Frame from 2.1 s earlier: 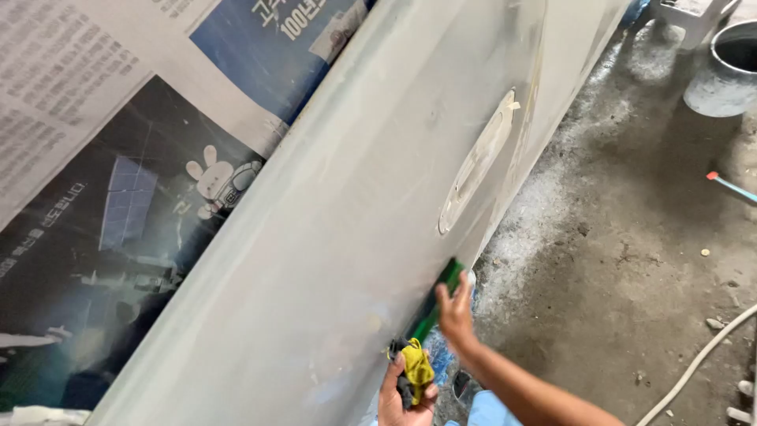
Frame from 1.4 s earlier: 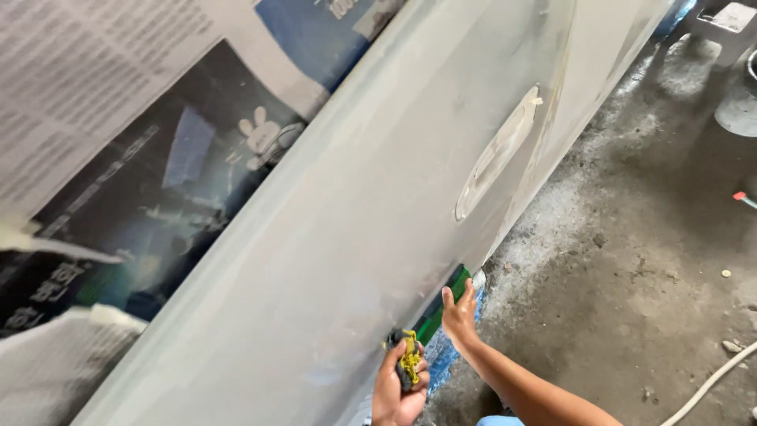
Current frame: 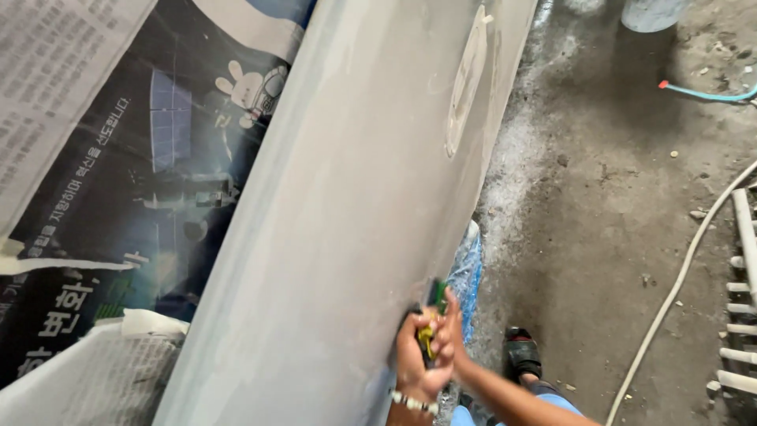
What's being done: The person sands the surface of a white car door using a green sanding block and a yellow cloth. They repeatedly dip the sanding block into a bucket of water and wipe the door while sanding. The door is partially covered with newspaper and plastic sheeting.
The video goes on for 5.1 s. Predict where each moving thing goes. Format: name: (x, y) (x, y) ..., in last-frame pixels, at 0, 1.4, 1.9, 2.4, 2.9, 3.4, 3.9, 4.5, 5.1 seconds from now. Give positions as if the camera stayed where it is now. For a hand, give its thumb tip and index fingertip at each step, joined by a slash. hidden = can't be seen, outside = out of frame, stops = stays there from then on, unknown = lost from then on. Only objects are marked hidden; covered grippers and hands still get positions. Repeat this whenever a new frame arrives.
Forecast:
green sanding block: (435, 303) (460, 285) (441, 316) (412, 369) (401, 408) (417, 407) (400, 404) (425, 352) (447, 375)
yellow and grey cloth: (427, 338) (451, 327) (451, 367) outside outside outside outside (417, 418) (430, 423)
left hand: (425, 317)/(427, 323) (449, 307)/(455, 310) (447, 346)/(453, 348) outside outside outside outside (406, 386)/(419, 404) (426, 405)/(426, 420)
right hand: (448, 298)/(437, 301) (458, 268)/(473, 253) (444, 304)/(458, 283) (408, 370)/(425, 340) (393, 420)/(412, 390) (414, 385)/(435, 366) (420, 419)/(411, 394) (415, 389)/(421, 373) (458, 410)/(452, 384)

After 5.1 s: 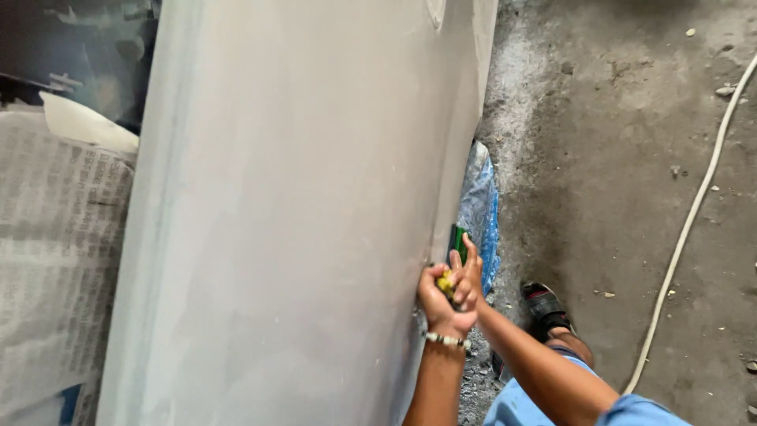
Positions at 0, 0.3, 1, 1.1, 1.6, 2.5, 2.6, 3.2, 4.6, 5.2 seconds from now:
green sanding block: (458, 248) (453, 255) (448, 295) (449, 299) (444, 294) (434, 288) (437, 288) (413, 356) (366, 387) (417, 351)
yellow and grey cloth: (446, 285) (444, 305) (446, 370) (447, 371) (448, 356) (426, 391) (428, 402) outside outside outside
left hand: (439, 270)/(441, 283) (440, 285)/(446, 289) (439, 344)/(449, 347) (435, 346)/(445, 348) (433, 326)/(446, 327) (410, 369)/(428, 367) (411, 375)/(429, 373) (402, 407)/(415, 405) outside outside/(421, 422)
right hand: (475, 278)/(465, 256) (453, 256)/(462, 236) (446, 268)/(458, 248) (445, 277)/(458, 256) (437, 293)/(462, 259) (429, 269)/(446, 239) (431, 271)/(450, 242) (425, 376)/(427, 340) (375, 381)/(378, 346) (418, 332)/(438, 300)

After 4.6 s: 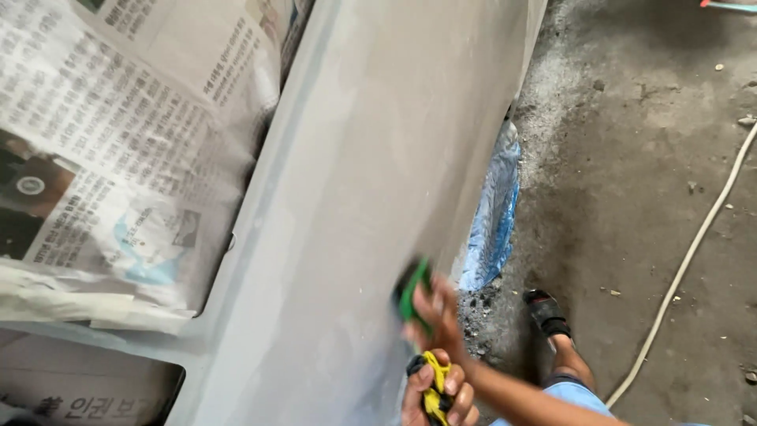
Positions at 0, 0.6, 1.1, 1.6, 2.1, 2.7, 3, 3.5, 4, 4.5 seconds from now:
green sanding block: (413, 298) (444, 300) (465, 290) (435, 374) (469, 325) (469, 282) (460, 328) (449, 305) (446, 296) (457, 284)
yellow and grey cloth: (433, 386) (445, 367) (454, 342) (468, 294) (464, 327) (462, 334) (457, 343) (456, 350) (448, 356) (443, 348)
left hand: (421, 365)/(438, 353) (435, 342)/(451, 338) (453, 319)/(459, 318) (461, 268)/(465, 283) (459, 311)/(465, 318) (459, 316)/(462, 321) (456, 330)/(460, 333) (451, 331)/(457, 334) (442, 331)/(451, 329) (434, 327)/(442, 326)
right hand: (418, 298)/(428, 264) (447, 283)/(467, 260) (463, 287)/(480, 266) (476, 305)/(483, 282) (471, 322)/(463, 319) (477, 254)/(484, 245) (474, 278)/(482, 268) (451, 298)/(465, 278) (446, 277)/(464, 255) (454, 263)/(470, 245)

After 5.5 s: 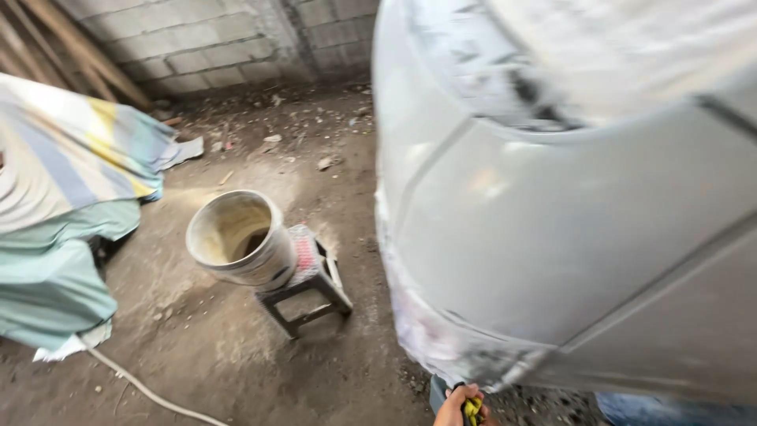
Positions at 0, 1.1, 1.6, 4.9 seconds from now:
green sanding block: hidden (303, 287) (280, 247) hidden
yellow and grey cloth: (471, 408) (310, 310) (249, 233) hidden
left hand: (476, 382)/(480, 393) (307, 296)/(316, 301) (249, 234)/(249, 225) unknown

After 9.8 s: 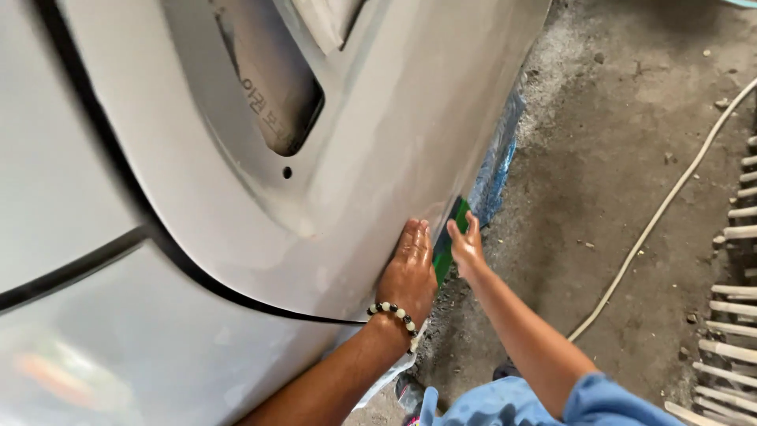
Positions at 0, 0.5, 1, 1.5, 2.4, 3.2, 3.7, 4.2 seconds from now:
green sanding block: (447, 241) (424, 316) (420, 316) (401, 368) (395, 392) (414, 349) (421, 324) (432, 308)
left hand: (422, 280)/(426, 244) (417, 285)/(424, 246) (416, 292)/(421, 256) (403, 343)/(407, 309) (405, 344)/(407, 320) (420, 342)/(421, 305) (421, 332)/(424, 300) (420, 329)/(423, 300)
right hand: (445, 227)/(463, 217) (428, 281)/(442, 257) (423, 299)/(438, 277) (405, 340)/(418, 312) (399, 353)/(416, 326) (424, 320)/(420, 312) (424, 301)/(434, 285) (435, 281)/(454, 268)

